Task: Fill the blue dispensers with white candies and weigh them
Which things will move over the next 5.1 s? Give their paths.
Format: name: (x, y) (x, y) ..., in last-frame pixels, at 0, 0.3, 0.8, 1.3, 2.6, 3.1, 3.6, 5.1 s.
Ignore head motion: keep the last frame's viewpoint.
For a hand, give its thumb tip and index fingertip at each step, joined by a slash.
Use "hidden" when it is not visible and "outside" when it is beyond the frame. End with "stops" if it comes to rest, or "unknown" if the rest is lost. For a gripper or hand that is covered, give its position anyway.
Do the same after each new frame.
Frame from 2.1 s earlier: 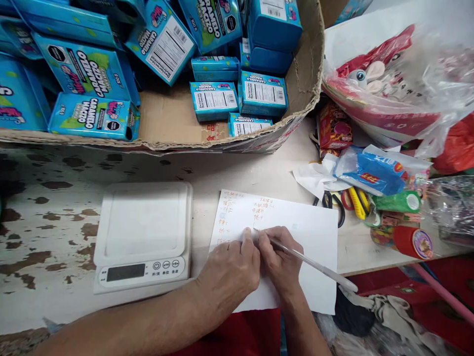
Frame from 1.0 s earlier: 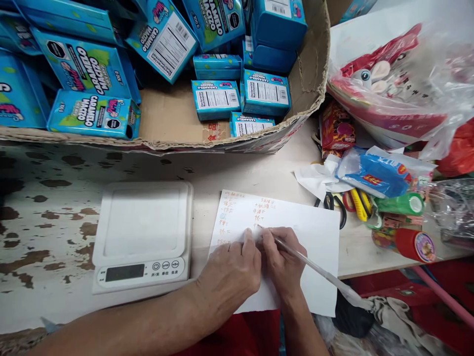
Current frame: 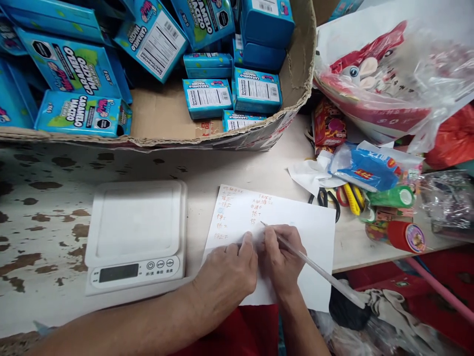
white paper sheet with orange writing: (270, 247) (269, 248) (268, 248) (269, 249) (271, 246) (276, 259) (263, 248) (271, 244)
long translucent white pen: (311, 263) (311, 260) (307, 258) (308, 256) (310, 250) (305, 249) (285, 238) (336, 296)
left hand: (243, 259)/(250, 247) (241, 257)/(249, 249) (242, 256)/(249, 247) (242, 260)/(251, 248) (242, 255)/(247, 249) (222, 302)/(230, 292) unknown
right hand: (269, 230)/(271, 232) (269, 228)/(270, 231) (265, 228)/(267, 231) (266, 228)/(267, 235) (268, 232)/(271, 239) (272, 233)/(273, 237) (270, 238)/(271, 238) (323, 287)/(335, 282)

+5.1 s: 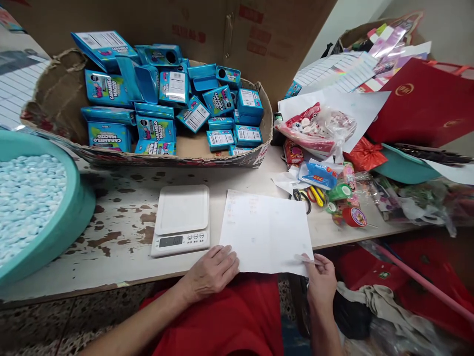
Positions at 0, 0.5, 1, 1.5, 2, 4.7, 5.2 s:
white paper sheet with orange writing: (267, 233) (268, 234) (266, 238) (276, 249) (278, 245) (406, 134) outside
long translucent white pen: (315, 262) (316, 264) (317, 273) (347, 307) (346, 300) (459, 165) outside
left hand: (236, 267)/(239, 262) (239, 273)/(238, 261) (260, 279)/(264, 286) (265, 281)/(264, 292) (261, 261)/(258, 274) unknown
right hand: (304, 255)/(315, 255) (310, 258)/(320, 255) (310, 267)/(321, 264) (334, 288)/(335, 278) (335, 277)/(334, 270) (441, 158)/(440, 160) outside

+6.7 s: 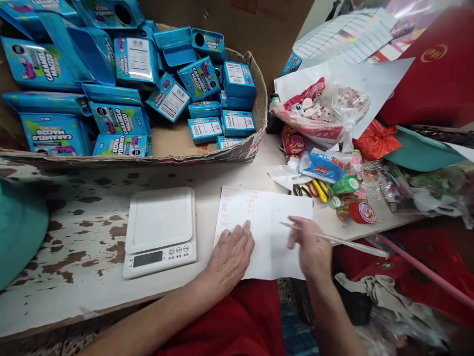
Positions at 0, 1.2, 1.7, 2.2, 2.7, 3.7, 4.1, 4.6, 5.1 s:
long translucent white pen: (333, 239) (285, 230) (286, 229) (285, 229) (294, 226) (284, 235) stops
right hand: (306, 221)/(293, 218) (255, 219)/(255, 221) (256, 218)/(256, 220) (256, 219)/(256, 222) (263, 216)/(265, 216) (254, 222)/(254, 224) stops

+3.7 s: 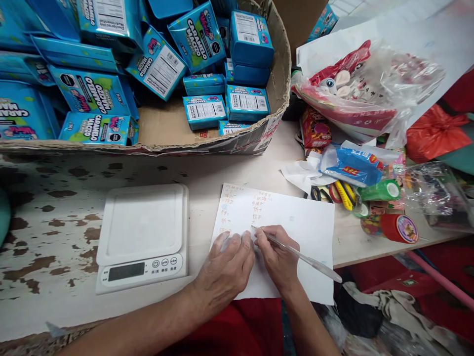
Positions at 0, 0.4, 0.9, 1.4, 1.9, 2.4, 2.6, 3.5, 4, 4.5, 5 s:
long translucent white pen: (297, 253) (298, 253) (300, 252) (301, 253) (301, 254) (300, 253) (300, 253) (300, 267) (296, 263) stops

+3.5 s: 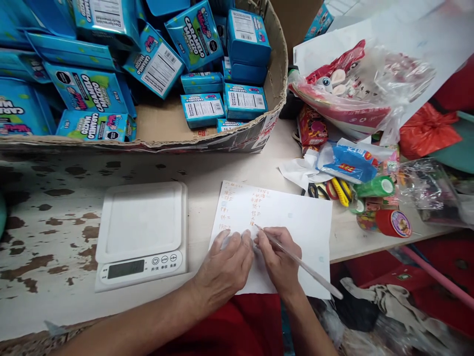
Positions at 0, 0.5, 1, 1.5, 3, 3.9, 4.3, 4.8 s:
long translucent white pen: (298, 261) (294, 257) (296, 257) (297, 256) (299, 257) (307, 250) (308, 245) (312, 235)
left hand: (247, 253)/(253, 242) (245, 253)/(252, 243) (245, 253)/(251, 244) (246, 253)/(251, 245) (248, 253)/(251, 244) (247, 253)/(252, 248) (251, 252)/(251, 248) (258, 271)/(258, 252)
right hand: (262, 234)/(264, 234) (258, 235)/(256, 238) (261, 234)/(260, 237) (261, 234)/(260, 238) (262, 234)/(263, 240) (269, 229)/(271, 227) (267, 224)/(270, 225) (281, 219)/(280, 223)

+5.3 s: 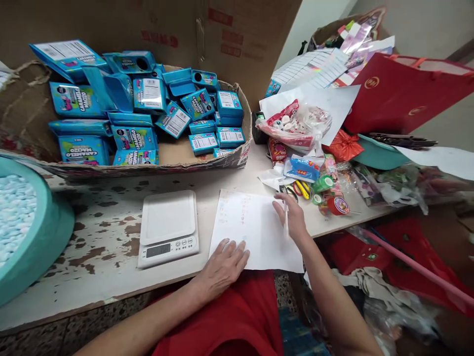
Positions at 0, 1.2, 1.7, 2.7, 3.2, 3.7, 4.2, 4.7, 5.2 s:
white paper sheet with orange writing: (256, 231) (279, 260) (264, 232) (260, 222) stops
long translucent white pen: (286, 218) (305, 226) (281, 207) (271, 230) (273, 228) stops
left hand: (238, 262)/(248, 251) (238, 282)/(245, 267) (251, 278)/(251, 245) (239, 242)/(245, 231) stops
right hand: (275, 204)/(275, 196) (289, 216)/(295, 215) (273, 197)/(275, 194) (250, 218)/(252, 217) (250, 218)/(250, 221) stops

